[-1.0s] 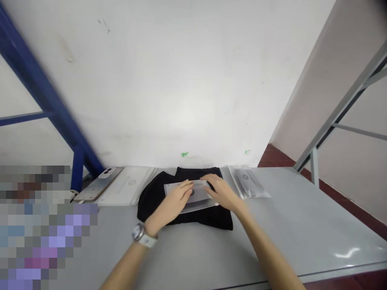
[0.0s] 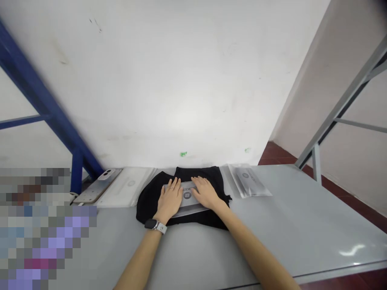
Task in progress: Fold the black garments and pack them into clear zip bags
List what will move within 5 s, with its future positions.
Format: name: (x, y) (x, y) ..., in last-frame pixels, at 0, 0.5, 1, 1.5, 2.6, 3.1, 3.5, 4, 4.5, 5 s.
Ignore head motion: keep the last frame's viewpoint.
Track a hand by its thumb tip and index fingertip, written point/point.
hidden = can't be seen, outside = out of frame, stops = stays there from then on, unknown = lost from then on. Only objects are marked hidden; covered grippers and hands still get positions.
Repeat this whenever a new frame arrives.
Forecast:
clear zip bag packed with a black garment: (186, 198) (193, 203) (251, 177) (248, 176) (251, 178) stops
black fabric garment: (184, 200) (184, 200) (184, 200) (184, 200) (184, 200) (179, 203) (180, 209) (186, 196) stops
left hand: (181, 190)/(181, 181) (179, 183)/(177, 172) (178, 185)/(177, 179) (179, 186)/(178, 180) (155, 227)/(169, 211) (147, 221)/(153, 217) (140, 218)/(144, 215) (157, 184)/(153, 189) (155, 215)/(164, 197) (145, 198)/(160, 196)
right hand: (193, 189)/(191, 180) (198, 191)/(203, 190) (257, 171)/(260, 175) (255, 174)/(255, 168) (218, 223)/(211, 203) (229, 219)/(221, 218) (244, 216)/(238, 216) (225, 175)/(223, 175) (179, 200)/(180, 185) (175, 205)/(177, 189)

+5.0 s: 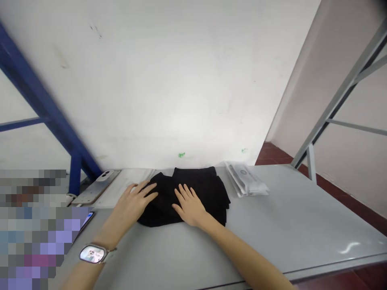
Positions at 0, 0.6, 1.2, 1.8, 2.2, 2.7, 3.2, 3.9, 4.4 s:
black fabric garment: (184, 196) (197, 193) (198, 194) (200, 191) (202, 194) (202, 194) (194, 185) (207, 183) (209, 185)
left hand: (143, 198)/(158, 196) (191, 188)/(195, 175) (192, 198)/(194, 187) (188, 187)/(186, 177) (192, 193)/(188, 182) (192, 191)/(186, 183) (180, 188)/(177, 175) (199, 185)/(204, 170) (206, 179)/(211, 179)
right hand: (173, 205)/(175, 189) (211, 173)/(210, 166) (196, 188)/(195, 175) (214, 178)/(211, 173) (225, 189)/(223, 181) (223, 187)/(222, 184) (211, 184)/(212, 175) (220, 172)/(219, 165) (227, 168)/(227, 163)

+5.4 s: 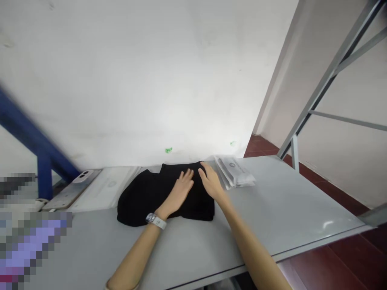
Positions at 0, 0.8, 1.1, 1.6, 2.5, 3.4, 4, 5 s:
clear zip bag with logo: (108, 188) (109, 186) (108, 187) (155, 187) (160, 189) (162, 188) (170, 187) (167, 187)
black fabric garment: (196, 185) (191, 191) (189, 192) (189, 191) (190, 192) (189, 193) (192, 193) (187, 193)
left hand: (190, 181)/(191, 169) (121, 187)/(119, 191) (116, 187)/(116, 188) (165, 189)/(167, 192) (177, 189)/(181, 191) (180, 188)/(185, 189) (185, 194)/(187, 195) (181, 187)/(187, 179)
right hand: (200, 168)/(199, 161) (176, 216)/(180, 181) (177, 216)/(179, 182) (178, 201)/(179, 183) (184, 205)/(180, 183) (177, 198)/(172, 189) (186, 198)/(182, 185) (188, 200)/(179, 191)

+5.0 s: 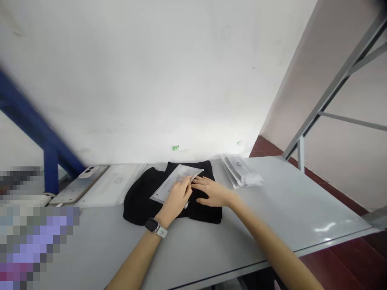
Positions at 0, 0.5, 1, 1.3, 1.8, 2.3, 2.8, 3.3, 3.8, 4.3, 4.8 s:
clear zip bag with logo: (177, 184) (176, 185) (183, 181) (186, 182) (185, 179) (183, 185) (190, 195) (188, 200) (187, 198) (191, 202) (190, 207)
black fabric garment: (196, 191) (193, 188) (189, 185) (186, 182) (185, 179) (183, 185) (190, 193) (188, 198) (187, 197) (191, 199) (190, 205)
left hand: (190, 185)/(196, 177) (191, 185)/(198, 177) (194, 190)/(196, 187) (183, 208)/(181, 201) (185, 197)/(183, 203) (185, 208)/(185, 217) (188, 219)/(186, 222) (202, 197)/(202, 181) (200, 200)/(196, 183) (183, 185)/(180, 178) (184, 195)/(178, 195)
right hand: (197, 199)/(187, 188) (196, 189)/(187, 191) unknown

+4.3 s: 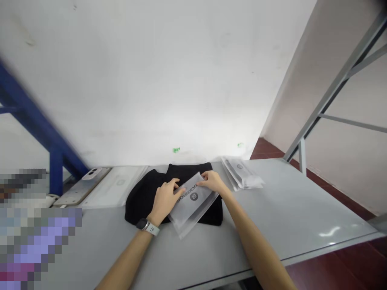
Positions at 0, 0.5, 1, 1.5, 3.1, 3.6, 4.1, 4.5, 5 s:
clear zip bag with logo: (192, 204) (191, 208) (244, 164) (243, 168) (245, 170) stops
black fabric garment: (192, 201) (191, 206) (244, 164) (243, 168) (245, 170) stops
black fabric garment: (171, 197) (171, 197) (171, 197) (171, 197) (171, 197) (171, 197) (171, 197) (175, 203) (178, 208)
left hand: (184, 187)/(181, 180) (185, 197)/(179, 197) (165, 174)/(166, 174) (175, 181)/(177, 182) (167, 213)/(173, 200) (149, 225)/(166, 209) (139, 221)/(150, 208) (137, 217)/(140, 214) (136, 220)/(137, 216)
right hand: (197, 183)/(200, 179) (199, 185)/(199, 171) (255, 167)/(256, 166) (255, 169)/(260, 169) (233, 179)/(221, 177) unknown

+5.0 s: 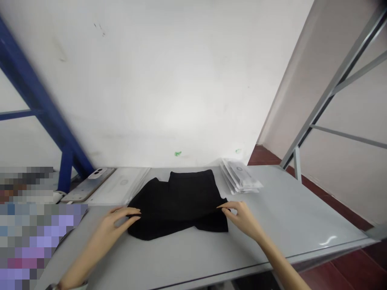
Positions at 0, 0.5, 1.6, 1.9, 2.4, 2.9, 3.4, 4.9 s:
black fabric garment: (180, 201) (179, 187) (179, 185) (193, 185) (201, 185) (199, 186) (194, 184) (202, 183)
left hand: (139, 217)/(139, 214) (147, 173)/(144, 177) (150, 175)/(158, 178) (183, 165)/(188, 171) (207, 178)/(218, 179) (203, 187)/(204, 177) (182, 178)/(176, 186) (202, 175)/(199, 177)
right hand: (224, 208)/(217, 211) (212, 161)/(210, 163) (176, 181)/(177, 172) (213, 166)/(212, 163) (221, 171)/(214, 171) (206, 175)/(205, 167) (198, 183)/(201, 174) (211, 172)/(207, 170)

